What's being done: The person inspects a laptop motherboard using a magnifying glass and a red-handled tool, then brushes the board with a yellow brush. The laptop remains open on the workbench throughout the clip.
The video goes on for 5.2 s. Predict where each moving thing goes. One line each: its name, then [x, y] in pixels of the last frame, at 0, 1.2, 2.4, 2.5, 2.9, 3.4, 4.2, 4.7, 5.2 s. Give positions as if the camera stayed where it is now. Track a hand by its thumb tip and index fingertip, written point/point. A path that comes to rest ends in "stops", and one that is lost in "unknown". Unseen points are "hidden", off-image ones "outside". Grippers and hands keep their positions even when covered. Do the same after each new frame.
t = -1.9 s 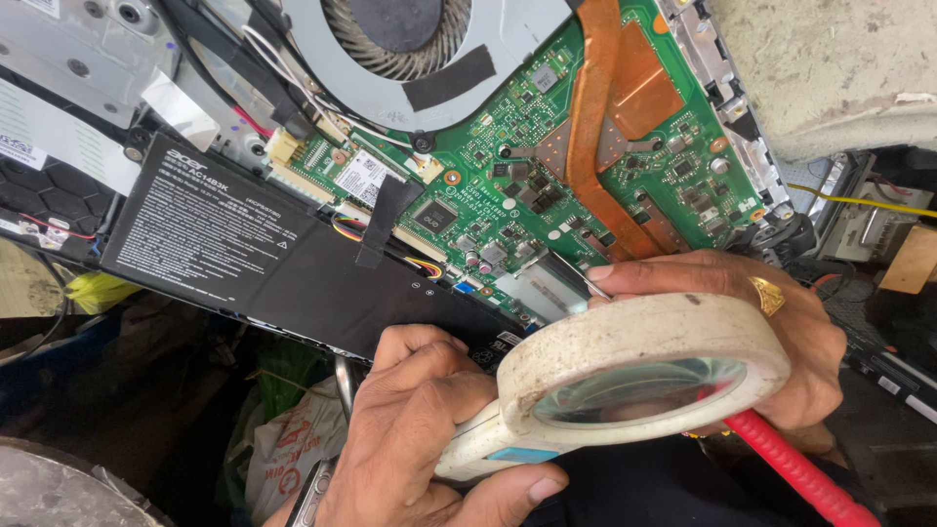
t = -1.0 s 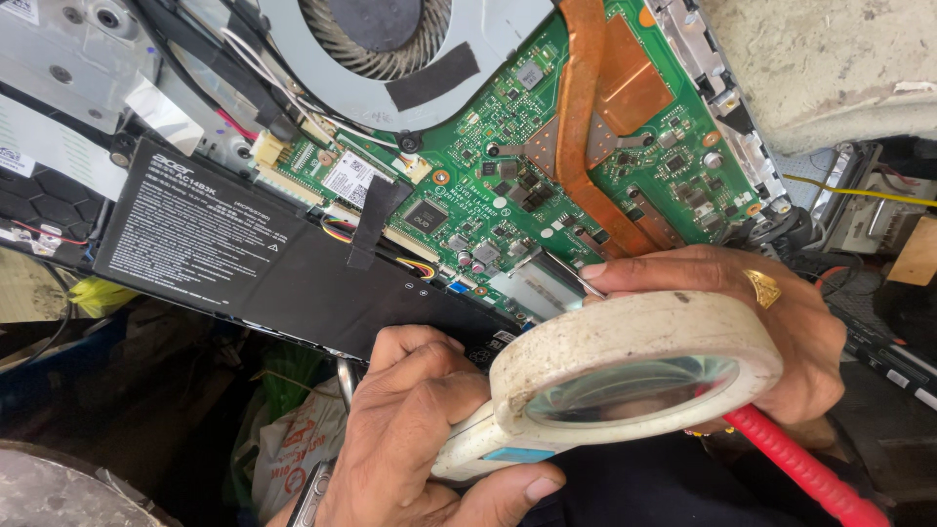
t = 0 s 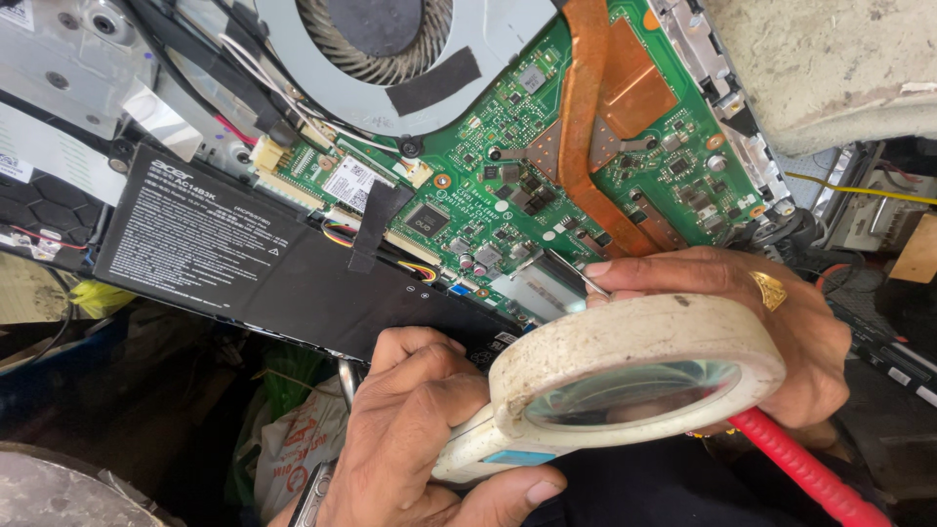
right hand: [631, 373]/[653, 285] [605, 324]/[634, 280] [608, 324]/[643, 281] [621, 321]/[642, 268] [595, 317]/[624, 265] [635, 360]/[648, 313] [580, 332]/[602, 283] [626, 328]/[656, 300] [619, 343]/[642, 293]

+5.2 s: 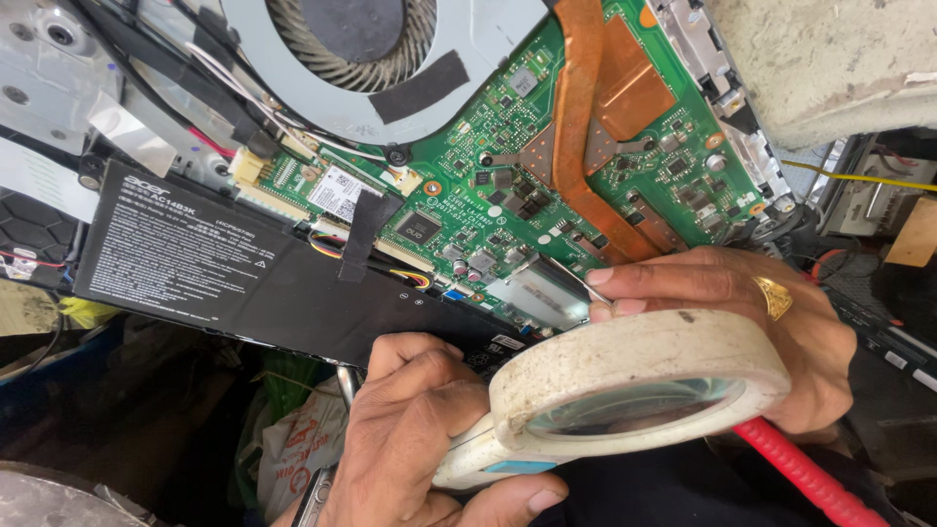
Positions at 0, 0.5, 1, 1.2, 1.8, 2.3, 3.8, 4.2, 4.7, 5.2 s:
white magnifying glass: [619, 394] [625, 396] [644, 401] [653, 413] [640, 406] [640, 407] [659, 418] [665, 426] stops
red-handled probe tool: [751, 429] [765, 426] [792, 432] [807, 446] [787, 442] [782, 444] [807, 450] [804, 460] [797, 457] [794, 459]
left hand: [554, 506]/[499, 402] [566, 505]/[504, 400] [565, 506]/[511, 411] [575, 512]/[518, 416] [575, 515]/[515, 410] [572, 514]/[513, 411] [580, 519]/[526, 420] [585, 523]/[536, 423] stops
right hand: [619, 346]/[643, 295] [643, 384]/[680, 297] [702, 420]/[693, 309] [695, 406]/[670, 330] [653, 374]/[660, 310] [682, 383]/[654, 315] [703, 409]/[701, 324] [692, 409]/[677, 330] [685, 398]/[667, 334] [656, 316]/[668, 344]

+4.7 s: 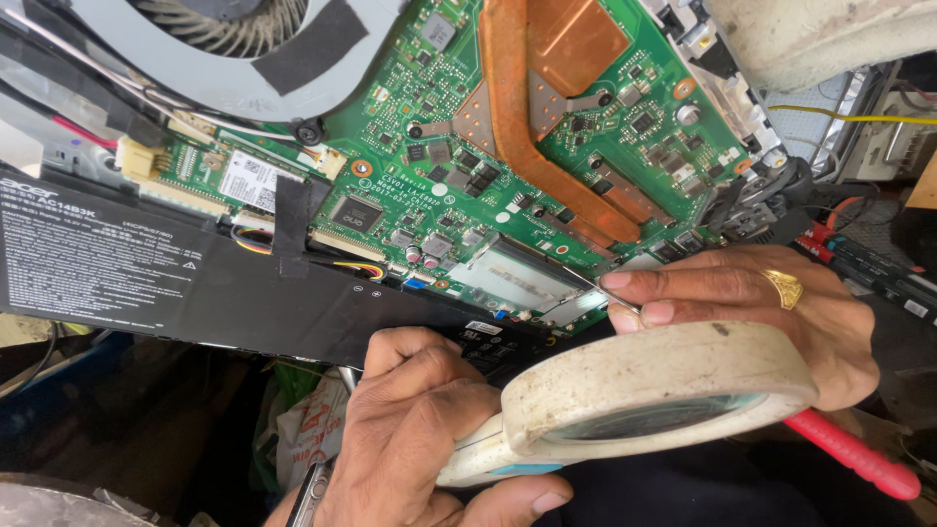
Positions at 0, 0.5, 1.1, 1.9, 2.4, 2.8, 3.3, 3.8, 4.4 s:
right hand: [682, 364]/[654, 299] [646, 280]/[657, 309] [698, 348]/[648, 310] [644, 279]/[656, 306] [678, 275]/[652, 301] [695, 266]/[651, 296] [686, 372]/[654, 301] [710, 399]/[669, 307] [720, 395]/[688, 311]

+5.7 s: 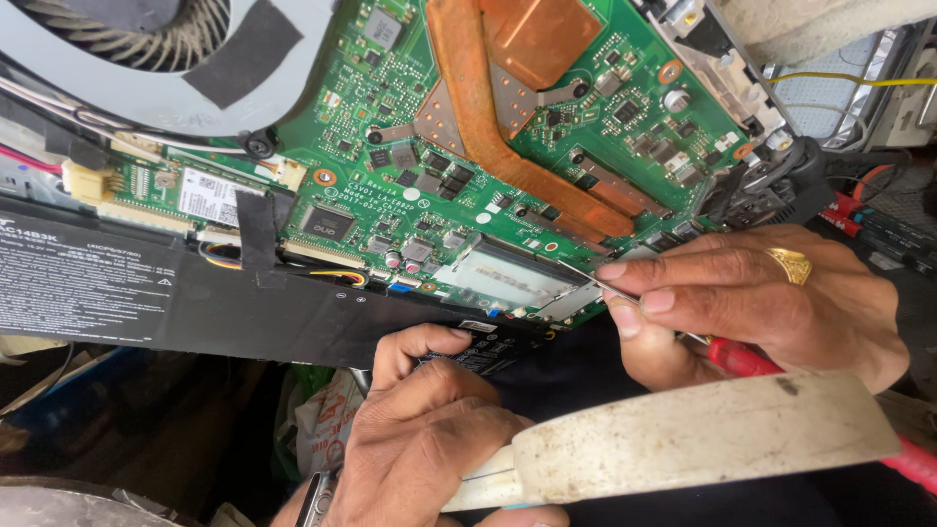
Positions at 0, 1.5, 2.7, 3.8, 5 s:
white magnifying glass: [679, 442] [674, 432] [670, 426] stops
red-handled probe tool: [741, 359] [727, 357] stops
right hand: [695, 341]/[664, 305] [633, 359]/[651, 280] [615, 305]/[657, 287] [591, 326]/[651, 284] [608, 310]/[671, 278]

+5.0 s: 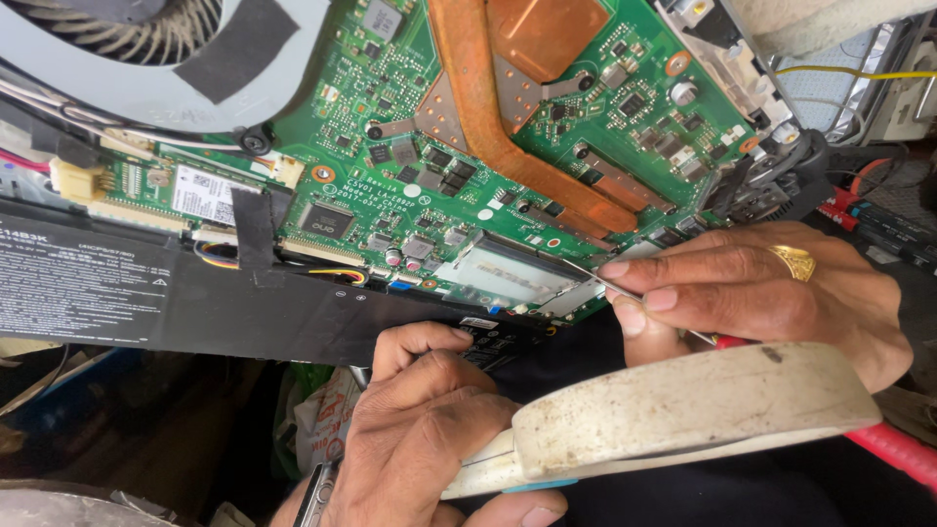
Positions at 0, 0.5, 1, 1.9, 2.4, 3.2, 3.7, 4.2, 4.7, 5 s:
right hand: [610, 302]/[675, 268] [632, 331]/[683, 289] [638, 380]/[646, 273] [631, 355]/[661, 291] [610, 314]/[662, 279] [696, 367]/[704, 299] [652, 368]/[663, 292] [595, 355]/[615, 273] [596, 349]/[615, 264] [620, 315]/[678, 289]

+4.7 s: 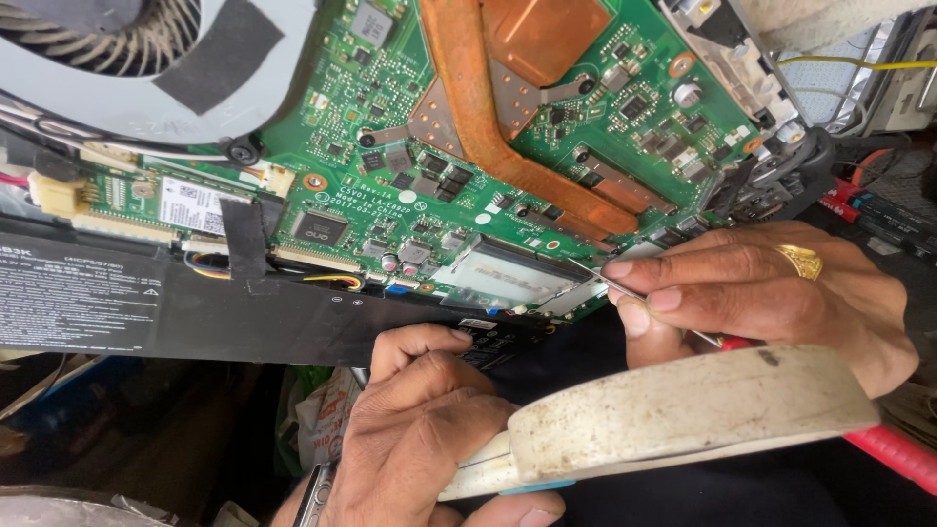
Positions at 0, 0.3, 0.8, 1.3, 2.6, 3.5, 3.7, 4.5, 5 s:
red-handled probe tool: [735, 344] [727, 345] [725, 348] [730, 347] [713, 342] [724, 346] [712, 341] [746, 351] [754, 352]
right hand: [596, 349]/[615, 263] [621, 314]/[680, 288] [619, 298]/[672, 283] [592, 289]/[649, 282] [662, 395]/[632, 287] [602, 326]/[656, 283] [649, 361]/[672, 276] [710, 355]/[680, 298] [636, 323]/[676, 280]

